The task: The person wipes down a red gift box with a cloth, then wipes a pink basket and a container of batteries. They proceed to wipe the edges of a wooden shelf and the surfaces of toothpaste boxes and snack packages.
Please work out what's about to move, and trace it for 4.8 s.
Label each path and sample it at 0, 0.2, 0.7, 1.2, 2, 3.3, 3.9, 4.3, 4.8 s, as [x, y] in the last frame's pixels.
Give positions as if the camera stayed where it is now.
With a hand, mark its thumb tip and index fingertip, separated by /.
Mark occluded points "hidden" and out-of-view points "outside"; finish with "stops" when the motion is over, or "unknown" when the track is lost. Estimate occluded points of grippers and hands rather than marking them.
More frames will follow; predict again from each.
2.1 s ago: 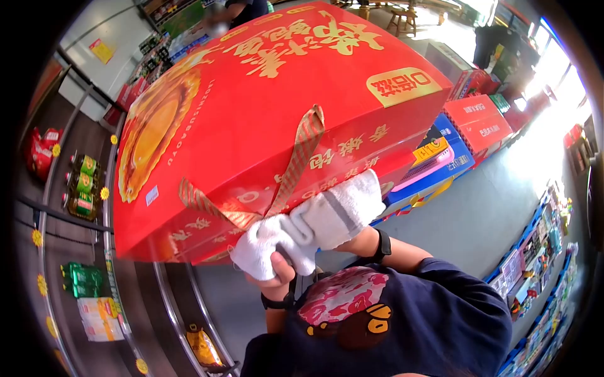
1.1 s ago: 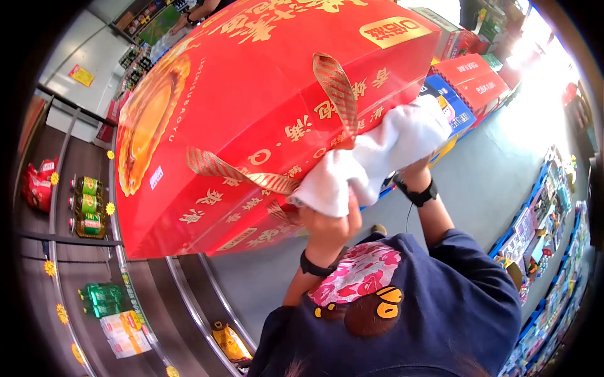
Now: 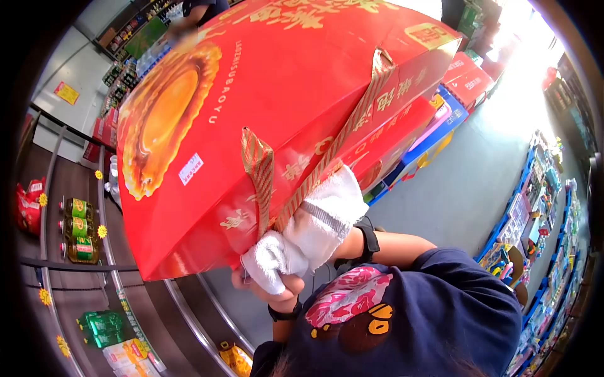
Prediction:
white cloth with grey stripe: [307, 231] [308, 222] [363, 187] [397, 151] [323, 218] [345, 188] [374, 225] [377, 230] [370, 271]
left hand: [284, 271]/[266, 258] [277, 269]/[266, 256] [321, 238]/[301, 218] [397, 179]/[387, 163] [292, 259]/[271, 242] [350, 209]/[338, 192] [376, 248]/[352, 230] [370, 247]/[360, 227] [380, 268]/[353, 240]
right hand: [290, 245]/[279, 225] [316, 238]/[305, 205] [385, 152]/[385, 131] [402, 123]/[387, 113] [327, 222]/[317, 209] [352, 187]/[339, 167] [375, 233]/[362, 217] [381, 232]/[384, 225] [383, 295]/[385, 281]

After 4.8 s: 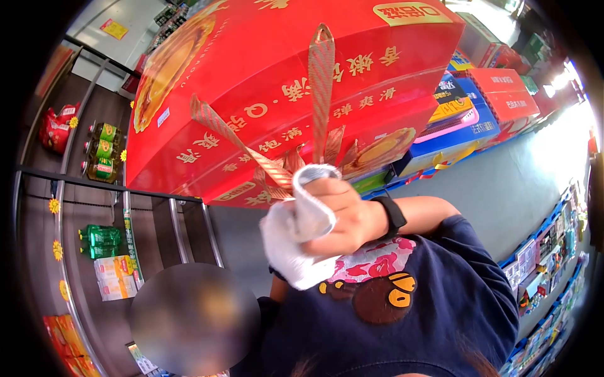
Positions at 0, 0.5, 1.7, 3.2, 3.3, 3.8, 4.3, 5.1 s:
white cloth with grey stripe: [294, 231] [257, 252] [382, 150] [235, 198] [226, 195] [259, 188] [263, 209] [372, 176]
left hand: [312, 234]/[295, 198] [300, 251]/[247, 222] [368, 177]/[371, 155] [201, 234]/[199, 221] [195, 216]/[184, 204] [212, 210]/[197, 199] [245, 208]/[232, 200] [377, 164]/[363, 147]
right hand: [295, 258]/[296, 244] [267, 273]/[266, 275] [413, 135]/[438, 113] [278, 184]/[269, 162] [273, 187]/[261, 169] [297, 177]/[283, 166] [276, 171]/[269, 165] [397, 173]/[388, 173]

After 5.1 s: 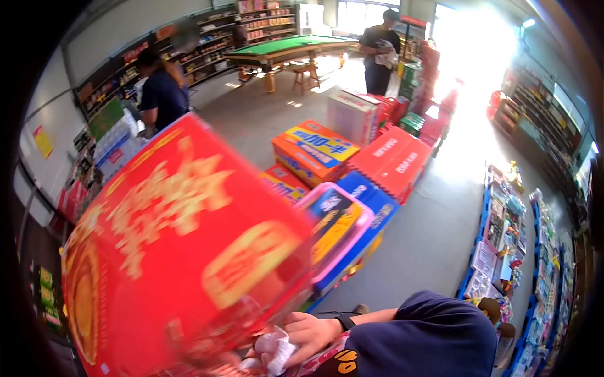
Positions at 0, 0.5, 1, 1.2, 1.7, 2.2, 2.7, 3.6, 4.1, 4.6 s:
white cloth with grey stripe: [272, 351] [401, 216] [420, 163] [423, 167] [391, 156] [395, 158] [398, 156] [354, 200] [356, 197] [359, 198]
left hand: [276, 328]/[258, 318] [410, 225]/[407, 219] [406, 171]/[402, 172] [407, 158]/[406, 159] [390, 161]/[377, 157] [403, 161]/[391, 158] [405, 169]/[397, 165] [375, 226]/[370, 228] [372, 224]/[367, 226] [310, 256]/[281, 264]
right hand: [289, 348]/[278, 357] [421, 220]/[417, 210] [436, 159]/[439, 155] [441, 162]/[443, 158] [393, 154]/[388, 142] [402, 156]/[398, 145] [407, 161]/[402, 155] [370, 223]/[352, 214] [366, 220]/[359, 217] [365, 221]/[360, 217]

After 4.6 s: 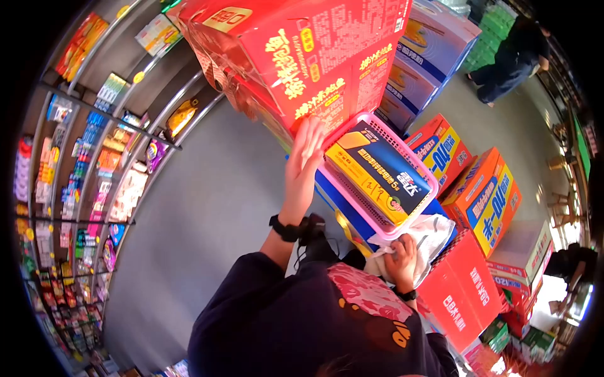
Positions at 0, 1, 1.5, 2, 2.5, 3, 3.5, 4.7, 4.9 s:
white cloth with grey stripe: [420, 245] [424, 242] [386, 195] [380, 190] [371, 185] [370, 182] [373, 182] [381, 220] [380, 221]
left hand: [324, 147]/[315, 116] [368, 190]/[369, 144] [365, 187]/[359, 151] [366, 184]/[371, 157] [388, 187]/[386, 154] [386, 206]/[394, 177] [384, 213]/[389, 197] [352, 206]/[352, 194] [353, 196]/[353, 191]
right hand: [391, 250]/[397, 243] [449, 252]/[451, 242] [380, 235]/[392, 207] [390, 229]/[414, 205] [380, 202]/[412, 178] [388, 209]/[393, 188] [386, 220]/[386, 209] [402, 252]/[419, 245] [399, 252]/[406, 252]

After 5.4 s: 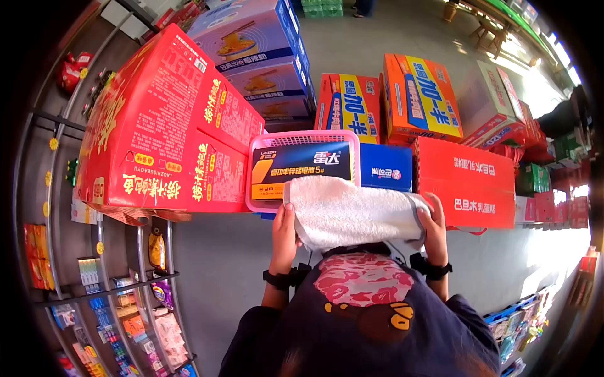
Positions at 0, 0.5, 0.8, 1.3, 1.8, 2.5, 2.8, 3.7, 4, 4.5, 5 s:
white cloth with grey stripe: [351, 213] [346, 201] [348, 205] [337, 214] [304, 140] [301, 167] [297, 171] [302, 186] [311, 200] [318, 245] [221, 250]
left hand: [289, 203]/[299, 198] [308, 212]/[284, 185] [285, 205]/[253, 184] [258, 219]/[238, 191] [196, 171]/[178, 159] [302, 166]/[280, 148] [311, 172]/[280, 150] [308, 208]/[305, 190] [317, 226]/[324, 206] [291, 241]/[287, 220] [178, 275]/[175, 243]
right hand: [418, 206]/[420, 192] [403, 177]/[402, 168] [418, 177]/[419, 169] [432, 194]/[437, 180] [433, 140]/[439, 131] [317, 182]/[327, 147] [320, 177]/[316, 159] [323, 195]/[323, 193] [339, 216]/[338, 212] [338, 239]/[333, 217] [214, 201]/[214, 169]

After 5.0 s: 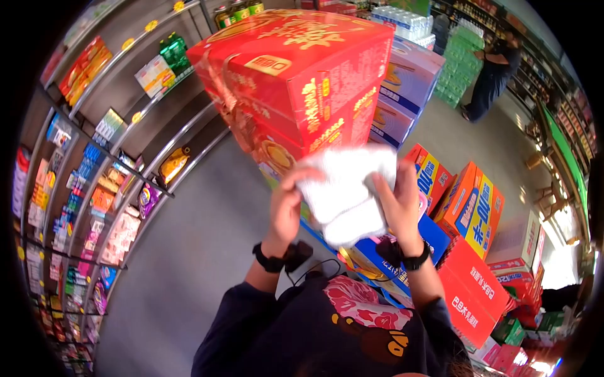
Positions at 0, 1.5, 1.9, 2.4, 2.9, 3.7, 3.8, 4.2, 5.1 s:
white cloth with grey stripe: [347, 193] [277, 213] [279, 214] [295, 217] [305, 215] [375, 224] [375, 220] [384, 243] outside
left hand: [296, 180]/[317, 157] [264, 222]/[274, 212] [266, 224]/[276, 215] [270, 219]/[274, 215] [293, 215]/[301, 215] [367, 226]/[384, 224] [371, 227]/[390, 217] [387, 242]/[407, 217] [477, 344]/[475, 344]
right hand: [370, 160]/[385, 143] [321, 110]/[325, 108] [324, 126]/[329, 126] [327, 113]/[334, 105] [359, 164]/[359, 167] [352, 252]/[372, 235] [354, 248]/[377, 229] [382, 250]/[392, 223] outside

